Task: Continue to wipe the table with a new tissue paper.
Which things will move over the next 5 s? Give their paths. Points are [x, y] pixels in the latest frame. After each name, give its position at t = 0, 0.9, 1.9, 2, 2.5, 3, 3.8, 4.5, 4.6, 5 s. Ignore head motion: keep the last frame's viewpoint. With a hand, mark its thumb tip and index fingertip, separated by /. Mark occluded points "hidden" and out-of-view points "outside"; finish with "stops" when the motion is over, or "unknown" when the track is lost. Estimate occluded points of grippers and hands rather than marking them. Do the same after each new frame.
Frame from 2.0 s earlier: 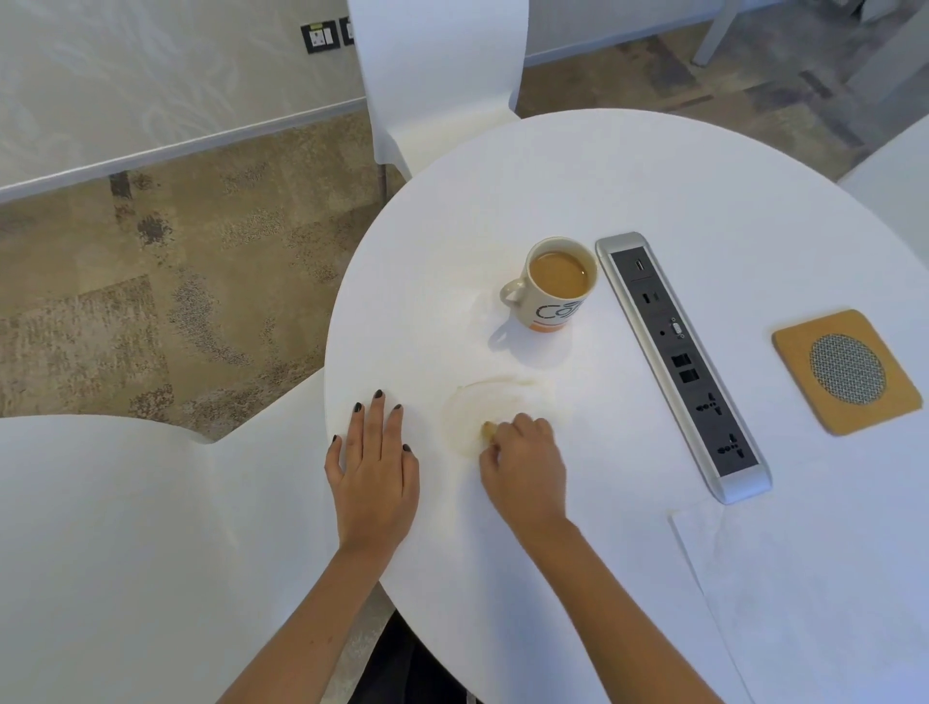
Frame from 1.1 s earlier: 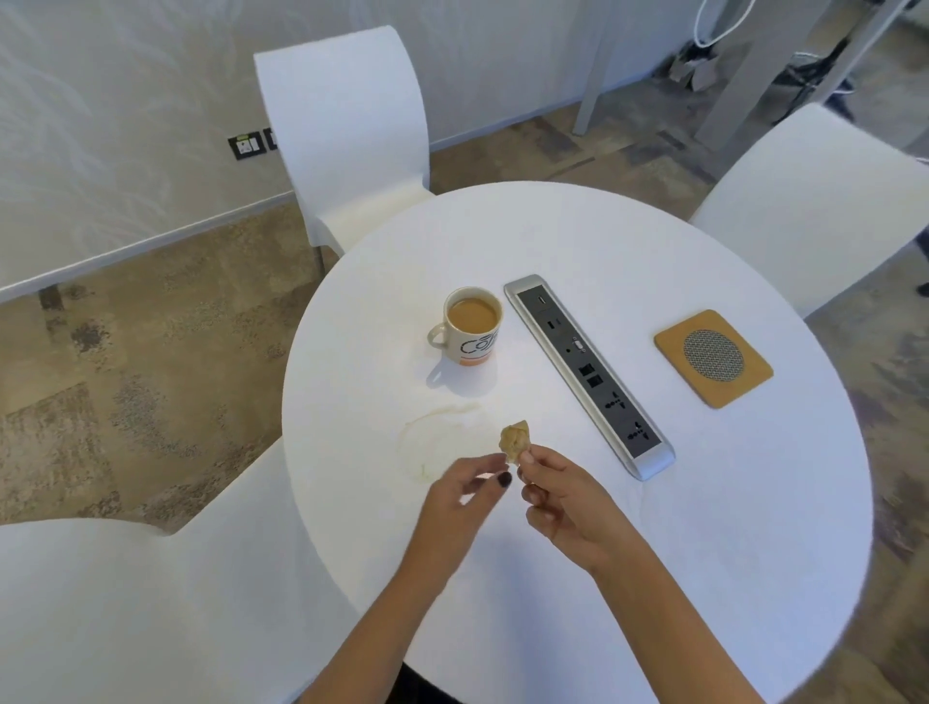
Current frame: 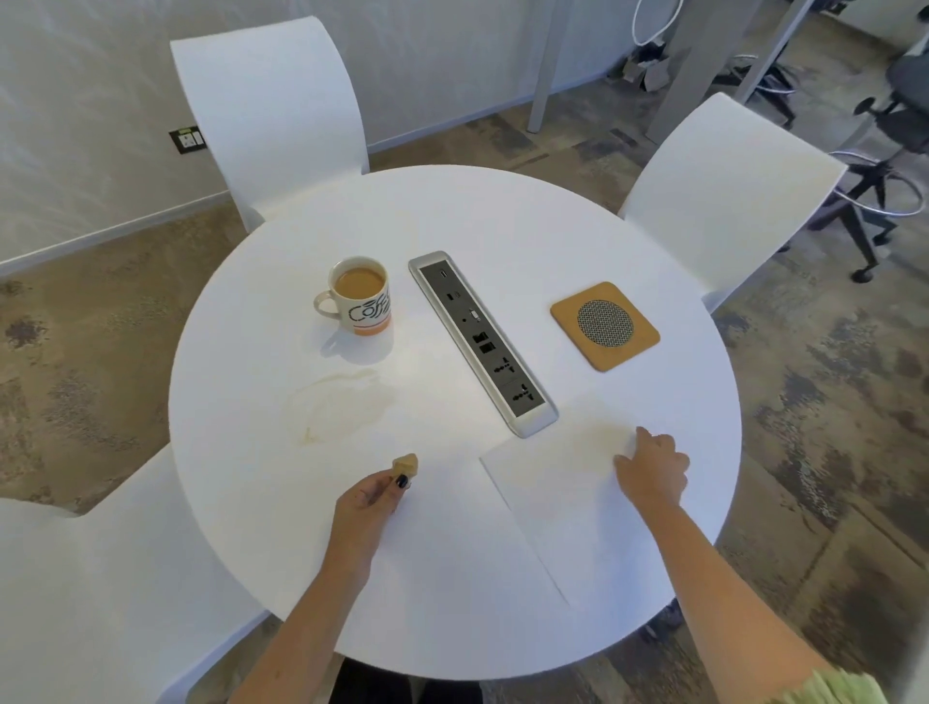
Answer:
small brown-stained tissue wad: [405, 466] [409, 470] [282, 432] [239, 404] [262, 404] [257, 401] [249, 399] stops
white tissue paper: [573, 501] [535, 481] [473, 382] [396, 378] [385, 393] [369, 405] [385, 399] [321, 415] [322, 415] [334, 412]
left hand: [403, 483]/[404, 473] [406, 487]/[408, 476] [280, 443]/[279, 430] [237, 417]/[239, 407] [255, 417]/[255, 409] [251, 414]/[250, 405] [244, 413]/[244, 401] stops
right hand: [626, 457]/[640, 440] [523, 498]/[537, 509] [481, 426]/[476, 388] [402, 413]/[410, 383] [371, 408]/[388, 376] [309, 414]/[307, 376] [323, 395]/[341, 363] [311, 432]/[331, 401] [295, 431]/[328, 392] [310, 453]/[298, 419]

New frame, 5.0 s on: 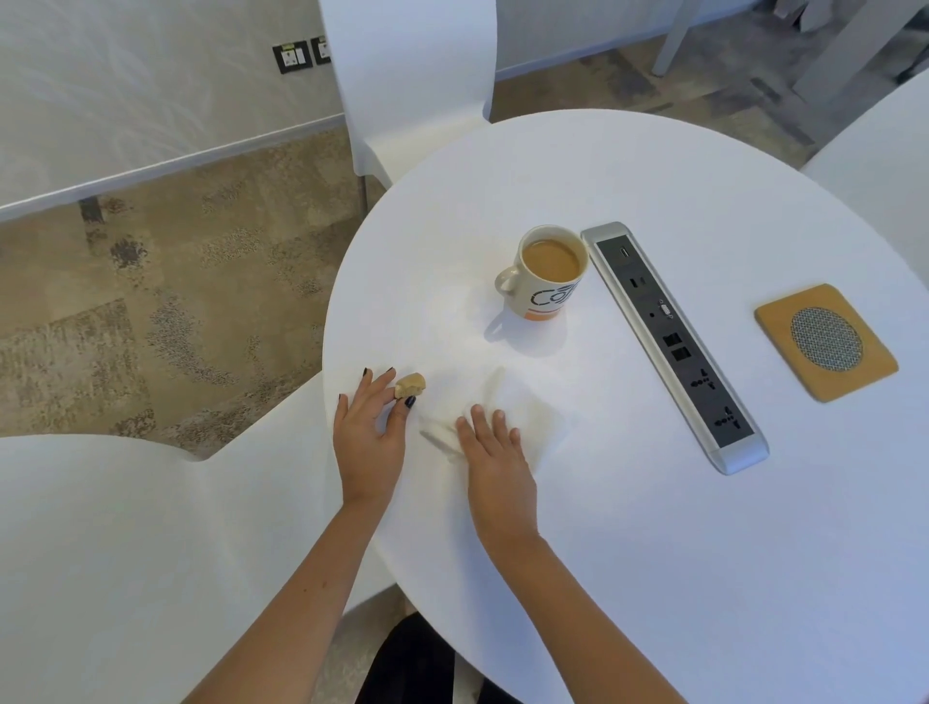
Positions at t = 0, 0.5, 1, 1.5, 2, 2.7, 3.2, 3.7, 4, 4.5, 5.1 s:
small brown-stained tissue wad: [409, 386] [411, 385] [410, 385] [411, 385] [408, 384] [405, 383] [406, 384] [402, 384] [404, 385] [389, 379] [419, 418]
white tissue paper: [502, 411] [595, 389] [609, 395] [533, 374] [528, 452] [480, 439] [596, 355] [498, 448] [625, 386] [438, 423] [664, 409]
left hand: [404, 401]/[402, 386] [405, 399]/[400, 377] [406, 399]/[400, 376] [407, 400]/[401, 376] [404, 399]/[399, 376] [400, 402]/[395, 376] [407, 403]/[399, 375] [399, 403]/[392, 373] [402, 404]/[393, 375] [388, 399]/[374, 376] [421, 439]/[403, 413]
right hand: [477, 456]/[465, 415] [580, 400]/[571, 374] [565, 383]/[592, 347] [538, 400]/[523, 355] [513, 495]/[514, 442] [460, 491]/[459, 441] [567, 386]/[585, 349] [488, 511]/[474, 457] [605, 428]/[608, 384] [423, 484]/[416, 435] [634, 445]/[645, 402]

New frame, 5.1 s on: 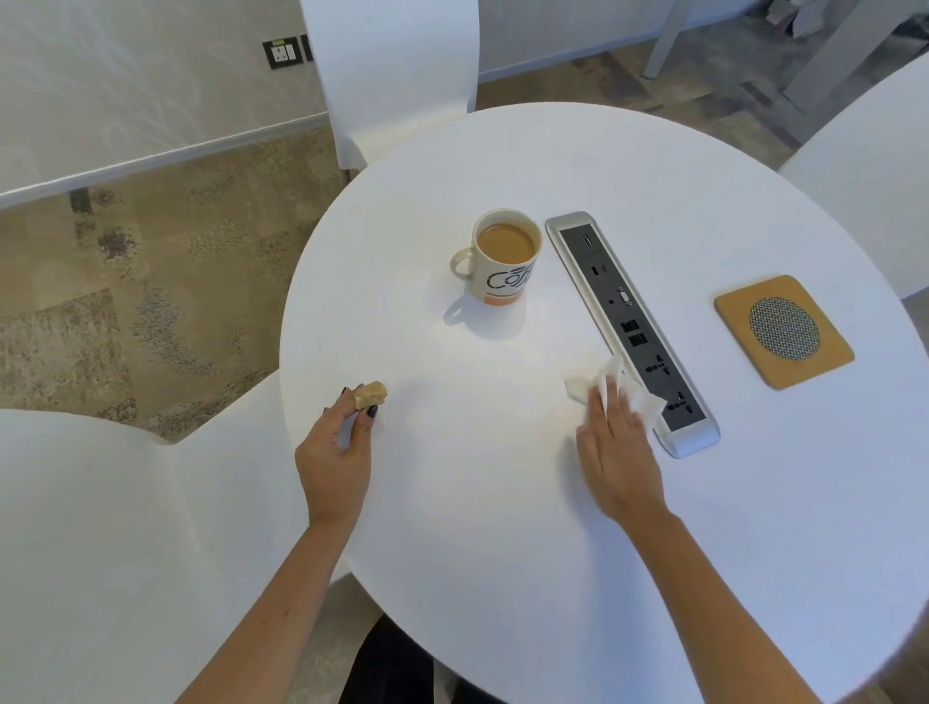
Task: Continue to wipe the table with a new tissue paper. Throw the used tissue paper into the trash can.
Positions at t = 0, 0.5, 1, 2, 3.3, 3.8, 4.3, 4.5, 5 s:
small brown-stained tissue wad: [370, 395] [386, 415] [388, 418] [424, 348] hidden hidden hidden hidden hidden
white tissue paper: [615, 392] [444, 490] [563, 387] [504, 389] [506, 372] [475, 382] [474, 367] [479, 349] [511, 373]
left hand: [370, 415]/[354, 390] [385, 435]/[374, 412] [387, 436]/[378, 412] [417, 365]/[422, 338] [496, 377]/[489, 341] [460, 380]/[475, 378] [452, 364]/[481, 340] [456, 349]/[482, 332] [502, 390]/[504, 391]
right hand: [585, 427]/[598, 386] [430, 556]/[424, 495] [538, 419]/[548, 380] [548, 361]/[505, 354] [515, 357]/[510, 331] [475, 375]/[474, 357] [486, 375]/[472, 354] [491, 363]/[482, 336] [522, 365]/[518, 359]

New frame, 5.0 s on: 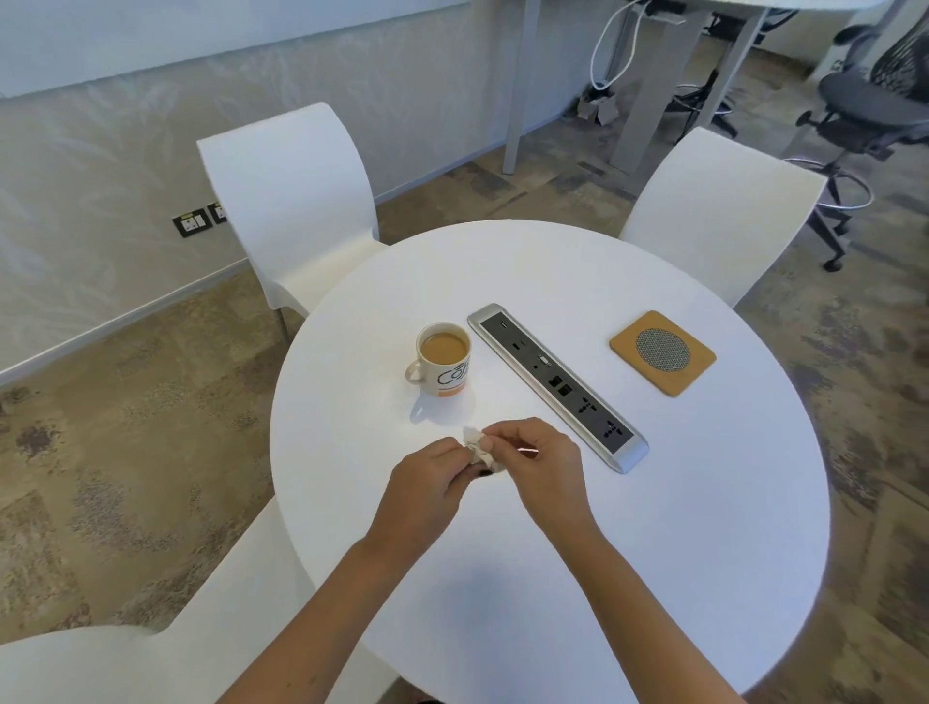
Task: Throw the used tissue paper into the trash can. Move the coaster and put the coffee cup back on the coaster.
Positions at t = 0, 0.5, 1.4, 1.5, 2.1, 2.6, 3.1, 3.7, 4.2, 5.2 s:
white tissue paper: [480, 450] [543, 460] outside outside [900, 573] hidden hidden hidden hidden hidden
left hand: [478, 465]/[479, 465] [526, 449]/[540, 426] [839, 512]/[832, 502] [834, 517]/[814, 493] [797, 528]/[769, 492] [797, 528]/[770, 492] [803, 528]/[771, 498] [648, 499]/[605, 463] [469, 456]/[472, 432] [651, 390]/[635, 360]
right hand: [486, 442]/[483, 439] [555, 478]/[539, 444] outside outside [909, 582]/[905, 562] [918, 607]/[911, 591] [913, 571]/[901, 558] [761, 455]/[749, 448] [587, 420]/[572, 421] [708, 357]/[704, 345]

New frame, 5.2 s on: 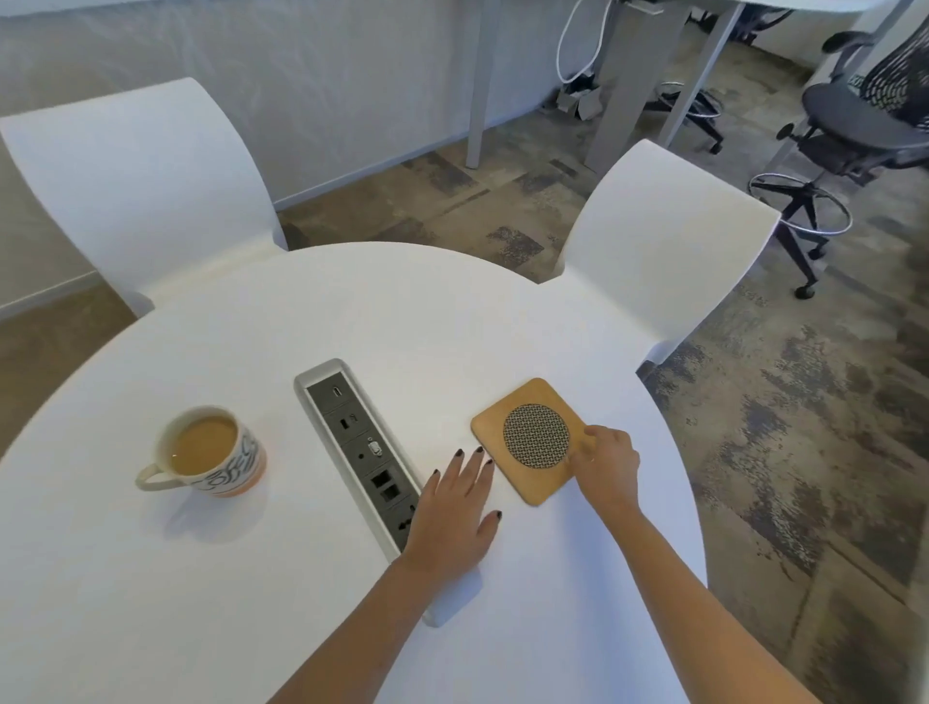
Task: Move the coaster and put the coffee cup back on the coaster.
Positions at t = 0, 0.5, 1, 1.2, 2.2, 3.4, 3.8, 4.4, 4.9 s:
square wooden coaster with mesh center: [534, 437] [535, 439] [506, 453] [449, 483] [254, 602] [257, 614] stops
white printed coffee mug: [212, 453] [212, 453] [212, 453] [212, 453] [212, 453] [213, 449] [204, 464] [205, 576] [208, 628]
left hand: [495, 505]/[488, 457] [522, 523]/[512, 469] [457, 531]/[440, 482] [385, 564]/[393, 548] [151, 693]/outside [123, 492]/[147, 483] [110, 510]/[135, 501] [106, 635]/[131, 622] [106, 687]/[137, 675]
right hand: [583, 456]/[586, 435] [588, 450]/[597, 434] [564, 486]/[560, 468] [508, 518]/[507, 499] [305, 621]/[316, 607] [180, 496]/[190, 417] [158, 516]/[176, 434] [135, 668]/[157, 555] outside/[141, 620]

